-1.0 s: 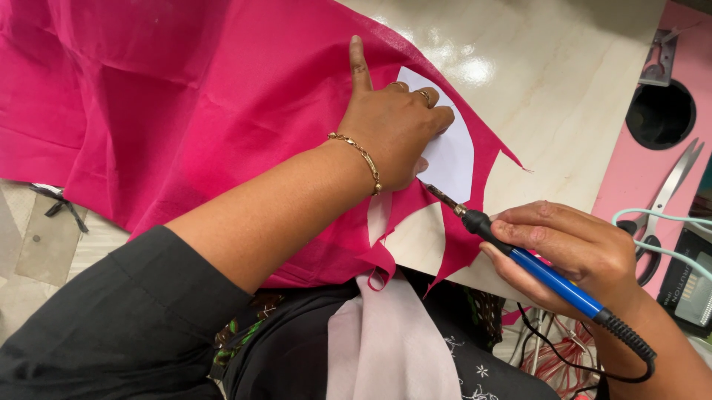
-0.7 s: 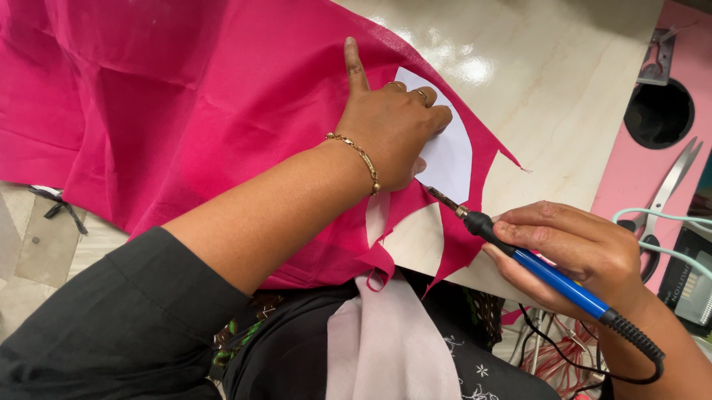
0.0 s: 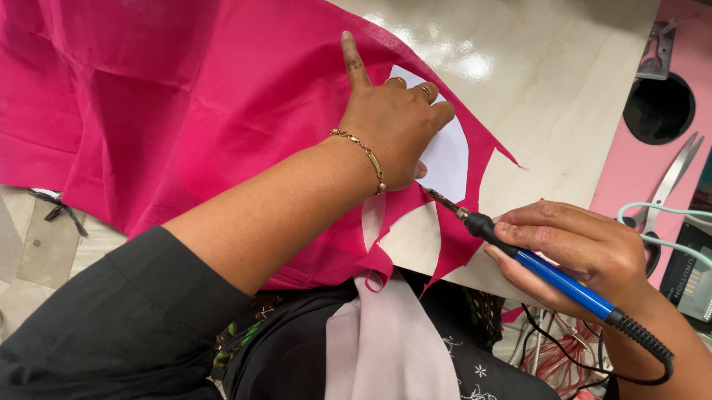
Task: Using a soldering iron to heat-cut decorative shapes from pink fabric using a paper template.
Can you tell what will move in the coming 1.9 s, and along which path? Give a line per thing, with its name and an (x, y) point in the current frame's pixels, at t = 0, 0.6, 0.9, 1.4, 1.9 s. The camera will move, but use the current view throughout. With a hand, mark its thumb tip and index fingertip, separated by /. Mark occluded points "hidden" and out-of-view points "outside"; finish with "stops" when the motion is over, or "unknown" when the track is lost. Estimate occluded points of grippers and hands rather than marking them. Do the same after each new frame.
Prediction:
blue soldering iron: (541, 267) (549, 267) (552, 268) (568, 269) (537, 281)
white paper template: (443, 143) (444, 143) (443, 143) (435, 141) (428, 127)
left hand: (420, 172)/(437, 121) (419, 173)/(436, 120) (419, 174)/(436, 119) (416, 172)/(431, 131) (409, 168)/(427, 153)
right hand: (487, 251)/(500, 232) (493, 253)/(508, 236) (496, 254)/(510, 236) (515, 257)/(533, 235) (489, 261)/(508, 243)

